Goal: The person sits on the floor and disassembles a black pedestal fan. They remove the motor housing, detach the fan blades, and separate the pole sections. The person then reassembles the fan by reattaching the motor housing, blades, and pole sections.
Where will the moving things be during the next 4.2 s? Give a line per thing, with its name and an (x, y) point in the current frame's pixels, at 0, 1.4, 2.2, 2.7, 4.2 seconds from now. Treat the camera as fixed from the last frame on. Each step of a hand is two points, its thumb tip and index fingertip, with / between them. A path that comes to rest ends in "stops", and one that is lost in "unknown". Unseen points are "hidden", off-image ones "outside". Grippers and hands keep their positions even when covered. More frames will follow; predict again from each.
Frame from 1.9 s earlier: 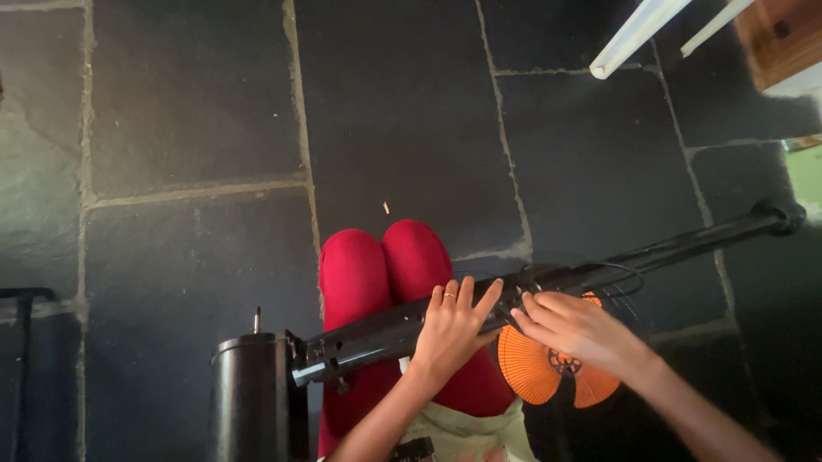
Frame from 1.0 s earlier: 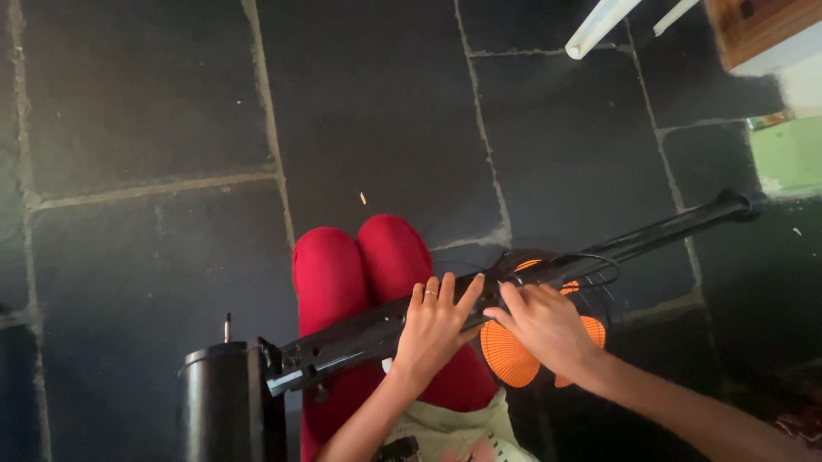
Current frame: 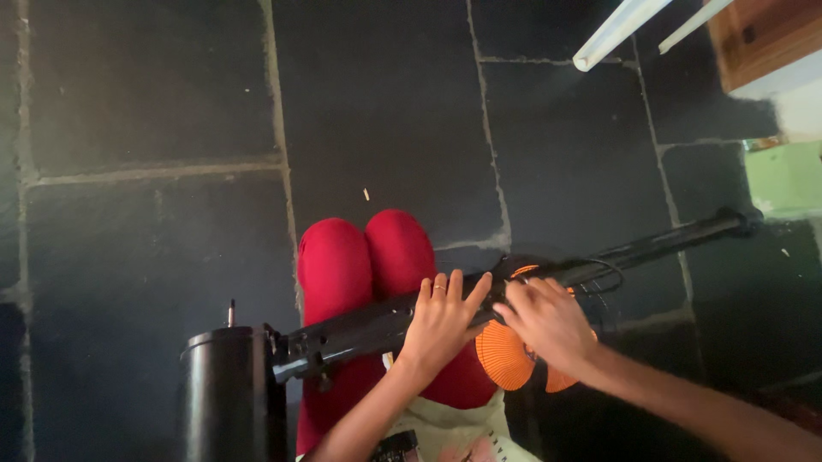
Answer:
black pedestal fan pole with motor housing: (390, 323) (392, 324) (394, 323) (394, 323) (408, 334)
left hand: (483, 324)/(484, 272) (484, 322)/(484, 268) (484, 322)/(483, 266) (484, 322)/(484, 264) (475, 306)/(487, 269)
right hand: (501, 310)/(514, 300) (506, 314)/(513, 298) (519, 314)/(529, 282) (516, 309)/(519, 286) (514, 319)/(534, 303)

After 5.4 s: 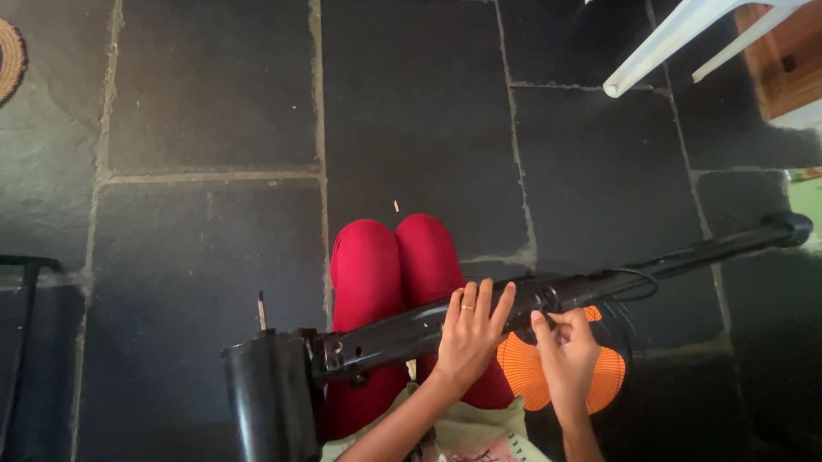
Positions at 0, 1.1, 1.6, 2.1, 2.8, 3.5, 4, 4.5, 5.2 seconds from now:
left hand: (504, 334)/(508, 282) (502, 333)/(508, 283) (501, 335)/(505, 284) (501, 339)/(505, 285) (502, 331)/(506, 285) (487, 308)/(507, 285) (483, 303)/(506, 288) stops
right hand: (536, 316)/(544, 320) (533, 322)/(547, 319) (527, 318)/(543, 318) (524, 328)/(541, 316) (526, 329)/(545, 324) (523, 354)/(550, 331) (516, 358)/(539, 342) (514, 354)/(539, 345) (520, 347)/(538, 333)

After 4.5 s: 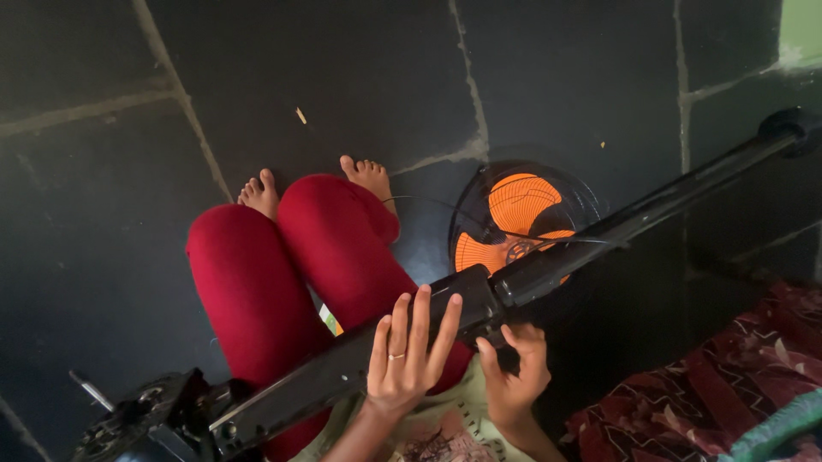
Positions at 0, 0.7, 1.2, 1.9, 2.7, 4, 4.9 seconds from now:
black pedestal fan pole with motor housing: (353, 362) (357, 366) (355, 379) (358, 370) stops
left hand: (429, 313)/(452, 290) (426, 318)/(449, 293) (426, 326)/(451, 297) stops
right hand: (477, 340)/(504, 331) (482, 335)/(501, 323) (523, 320)/(512, 313) (492, 326)/(505, 333) (516, 338)/(517, 340) (497, 328)/(503, 323) (494, 336)/(510, 320)

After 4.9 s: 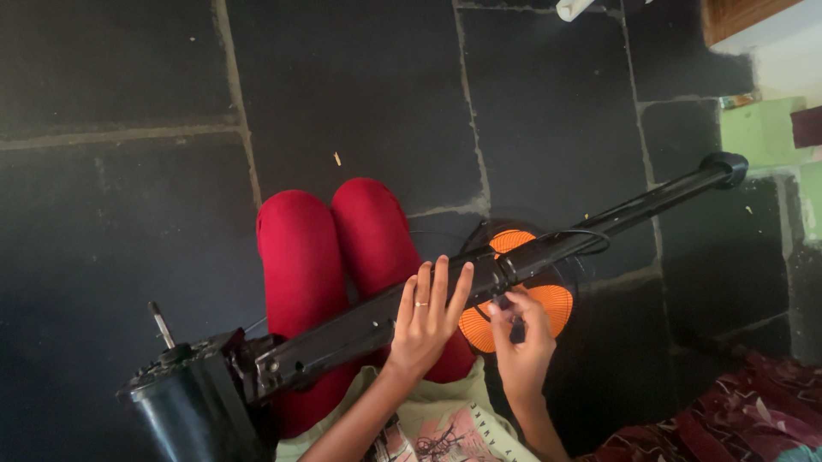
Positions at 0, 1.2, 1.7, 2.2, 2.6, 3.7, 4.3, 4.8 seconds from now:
black pedestal fan pole with motor housing: (375, 322) (375, 321) (375, 320) (375, 320) (378, 319) (364, 300) (368, 296) (358, 305)
left hand: (442, 289)/(463, 258) (442, 288)/(461, 257) (443, 287)/(461, 256) (443, 287)/(463, 257) (446, 286)/(466, 258) (465, 304)/(452, 245) (468, 292)/(455, 247) (461, 311)/(456, 255)
right hand: (492, 309)/(507, 294) (504, 306)/(519, 292) (512, 314)/(517, 302) (487, 312)/(501, 298) (496, 315)/(502, 312) (473, 248)/(488, 247) (485, 245)/(477, 232) (478, 260)/(492, 266)

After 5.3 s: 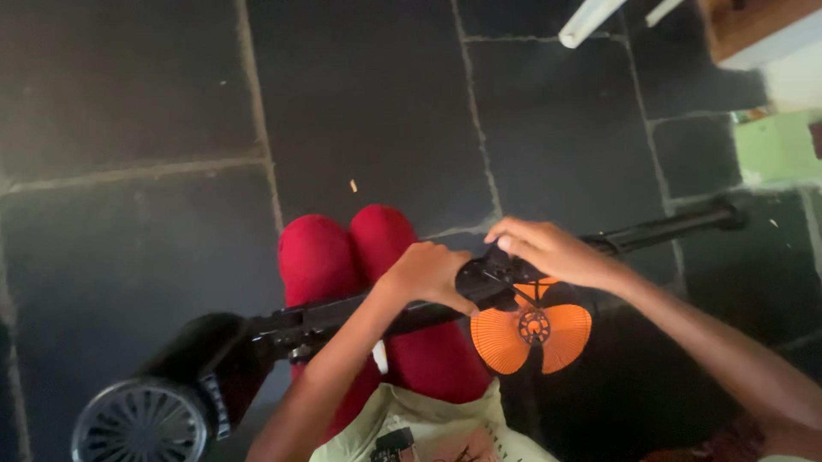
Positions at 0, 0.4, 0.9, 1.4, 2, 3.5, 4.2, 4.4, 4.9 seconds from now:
black pedestal fan pole with motor housing: (372, 316) (390, 308) (399, 312) (392, 324) (390, 324) (387, 324) (396, 318) stops
left hand: (472, 319)/(466, 269) (469, 309)/(456, 292) (470, 321)/(459, 301) (466, 338)/(461, 311) (465, 338)/(459, 307) (463, 342)/(454, 312) (468, 333)/(460, 302) (466, 331)/(456, 298) (470, 333)/(458, 290)
right hand: (498, 244)/(487, 244) (490, 257)/(479, 250) (496, 272)/(475, 271) (495, 292)/(492, 281) (495, 288)/(486, 278) (467, 277)/(491, 281) (499, 281)/(488, 272) (505, 274)/(487, 271) (513, 290)/(493, 281)

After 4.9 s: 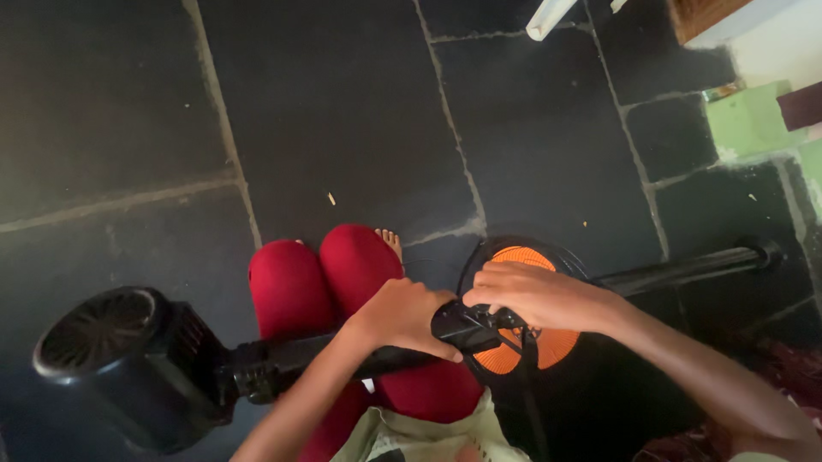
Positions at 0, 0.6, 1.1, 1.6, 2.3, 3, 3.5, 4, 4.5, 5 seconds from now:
black pedestal fan pole with motor housing: (379, 350) (370, 343) (362, 354) (360, 352) (360, 347) (359, 351) (358, 349) (354, 353) (347, 354) (339, 343)
left hand: (454, 362)/(440, 313) (449, 352)/(452, 287) (452, 343)/(459, 286) (449, 342)/(459, 282) (446, 341)/(457, 277) (445, 341)/(457, 278) (442, 343)/(456, 277) (414, 366)/(428, 285) (410, 369)/(430, 286) (417, 343)/(438, 267)
right hand: (496, 312)/(475, 306) (482, 338)/(480, 300) (483, 337)/(484, 313) (485, 325)/(484, 309) (478, 325)/(483, 307) (466, 324)/(482, 310) (470, 336)/(479, 316) (521, 319)/(525, 286) (548, 300)/(534, 284) (506, 319)/(489, 258)

